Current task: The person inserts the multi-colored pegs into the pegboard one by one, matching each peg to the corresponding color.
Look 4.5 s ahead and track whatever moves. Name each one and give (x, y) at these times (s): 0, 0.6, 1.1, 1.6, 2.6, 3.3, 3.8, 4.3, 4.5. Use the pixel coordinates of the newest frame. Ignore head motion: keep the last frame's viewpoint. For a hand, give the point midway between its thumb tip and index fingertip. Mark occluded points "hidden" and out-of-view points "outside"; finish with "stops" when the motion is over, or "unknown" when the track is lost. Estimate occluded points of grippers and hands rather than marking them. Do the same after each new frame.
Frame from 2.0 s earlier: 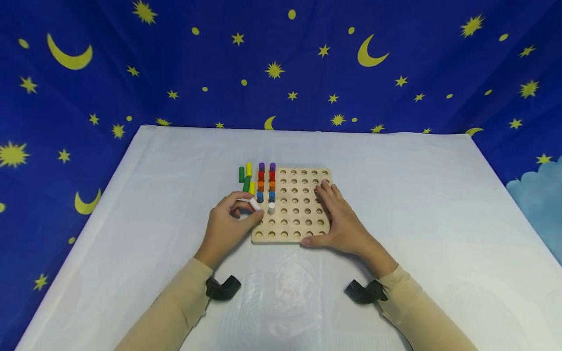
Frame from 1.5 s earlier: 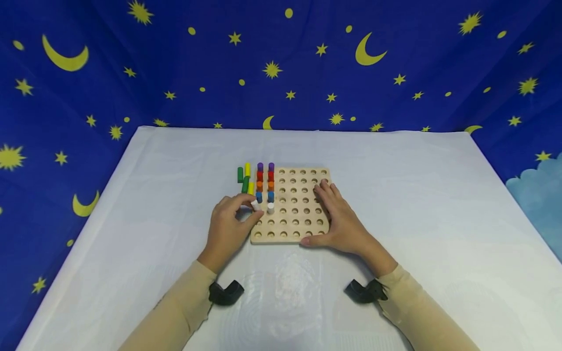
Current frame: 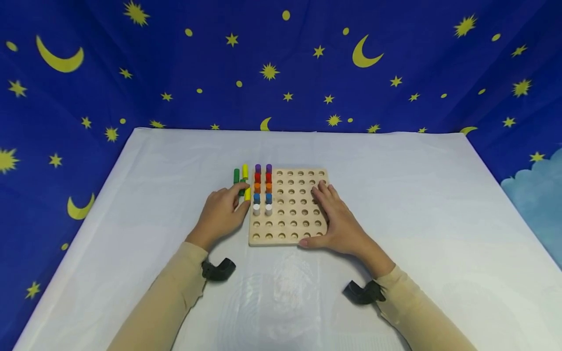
yellow peg: (248, 194) (244, 214) (264, 224) (269, 219) stops
yellow peg: (245, 171) (245, 171) (245, 171) (245, 171) (245, 171) (246, 169) (244, 166) (242, 197) (247, 211)
left hand: (247, 195) (244, 214) (266, 226) (271, 221) (237, 188) (245, 169) (245, 167) (243, 198) (248, 211)

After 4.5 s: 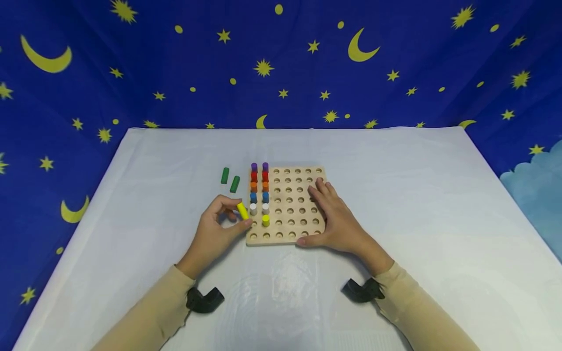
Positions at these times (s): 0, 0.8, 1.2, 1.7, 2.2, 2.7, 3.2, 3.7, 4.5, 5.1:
yellow peg: (243, 211) (254, 223) stops
green peg: (234, 184) (234, 184) (234, 184) (234, 183) (233, 190) (232, 204) (239, 226) (259, 231) (263, 229) (265, 226)
left hand: (244, 211) (256, 225) (242, 204) (236, 179) (238, 190) (236, 202) (245, 226) (264, 234) (270, 232) (268, 227)

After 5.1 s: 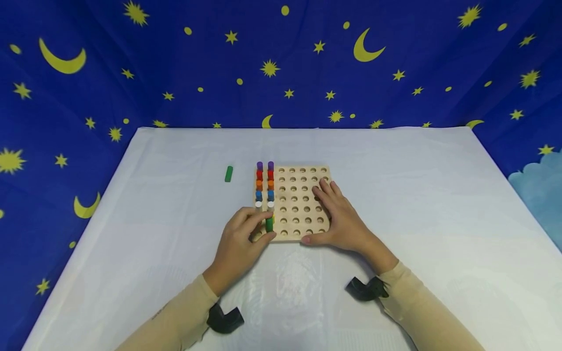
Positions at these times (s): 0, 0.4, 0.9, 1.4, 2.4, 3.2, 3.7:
green peg: (228, 174) (228, 174) (228, 174) (228, 174) (228, 174) (237, 199) hidden
left hand: (273, 225) (274, 228) (271, 225) (273, 230) (222, 166) (239, 201) unknown

